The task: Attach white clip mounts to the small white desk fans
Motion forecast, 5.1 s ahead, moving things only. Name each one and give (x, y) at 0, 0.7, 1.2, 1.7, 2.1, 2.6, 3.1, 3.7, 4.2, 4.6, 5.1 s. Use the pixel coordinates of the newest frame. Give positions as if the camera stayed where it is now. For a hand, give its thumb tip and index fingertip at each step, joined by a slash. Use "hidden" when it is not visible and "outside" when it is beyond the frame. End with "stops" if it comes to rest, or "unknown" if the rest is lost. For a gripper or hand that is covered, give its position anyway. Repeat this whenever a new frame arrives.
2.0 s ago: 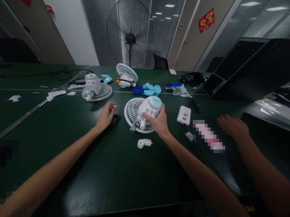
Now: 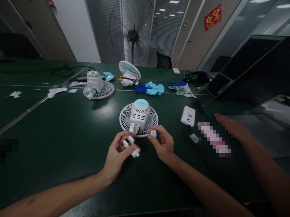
white clip mount: (132, 147) (131, 143) (128, 138) (131, 135) (136, 135) stops
small white screw knob: (153, 133) (146, 133) (145, 133) (146, 133) (147, 131) (142, 131) stops
left hand: (134, 145)/(130, 134) (131, 138)/(128, 137) (126, 132)/(127, 135) (132, 140)/(131, 133) (136, 140)/(135, 133) stops
right hand: (149, 136)/(150, 129) (144, 136)/(142, 131) (143, 136)/(141, 131) (144, 136)/(143, 130) (145, 135)/(146, 128) (144, 135)/(142, 130) (146, 134)/(141, 129) (145, 136)/(141, 130) (146, 135)/(144, 131) (145, 134)/(144, 137) (145, 135)/(142, 131)

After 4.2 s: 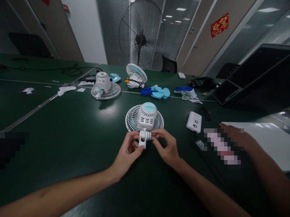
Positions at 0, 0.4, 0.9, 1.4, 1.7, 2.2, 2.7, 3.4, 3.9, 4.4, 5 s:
right hand: (153, 138)/(151, 134) (152, 137)/(151, 140) (152, 139)/(150, 133) (153, 138)/(150, 135) (153, 138)/(151, 135) (154, 137)/(151, 135) (153, 138)/(151, 135) (153, 139)/(150, 135) (152, 138)/(150, 135) (152, 138)/(150, 136) (154, 136)/(152, 137)

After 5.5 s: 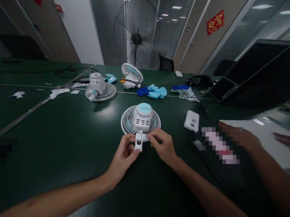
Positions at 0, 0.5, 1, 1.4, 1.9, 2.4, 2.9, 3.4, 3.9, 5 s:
left hand: (140, 148)/(137, 139) (140, 148)/(137, 139) (139, 148)/(136, 139) (138, 148)/(135, 139) (138, 148)/(135, 139) (138, 148)/(135, 140) (138, 148)/(136, 138) (139, 149)/(136, 139) (137, 148)/(136, 136) (137, 143)/(135, 136)
right hand: (149, 137)/(148, 138) (149, 138)/(148, 140) (148, 140)/(147, 140) (150, 137)/(148, 138) (150, 139)/(147, 137) (150, 141)/(145, 137) (150, 141)/(146, 142) (148, 139)/(147, 140) (146, 141)/(145, 140) (143, 141)/(143, 142)

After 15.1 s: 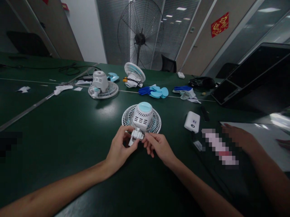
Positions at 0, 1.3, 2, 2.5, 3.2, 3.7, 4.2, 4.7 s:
white desk fan with blue cap: (142, 118) (60, 96) stops
white clip mount: (134, 137) hidden (45, 108) stops
white desk fan without cap: (102, 86) (102, 86) (105, 85) (107, 91) (137, 114) stops
white clip mount: hidden hidden hidden hidden (110, 111) (110, 124) (111, 144) (112, 182)
left hand: (136, 140)/(136, 130) (70, 99)/(58, 89) (104, 93)/(99, 87) (104, 96)/(104, 95) (113, 114)/(116, 106) (102, 117)/(106, 112) unknown
right hand: (144, 134)/(142, 142) (142, 139)/(140, 147) (142, 140)/(140, 148) (142, 141)/(139, 148) (151, 135)/(149, 128) stops

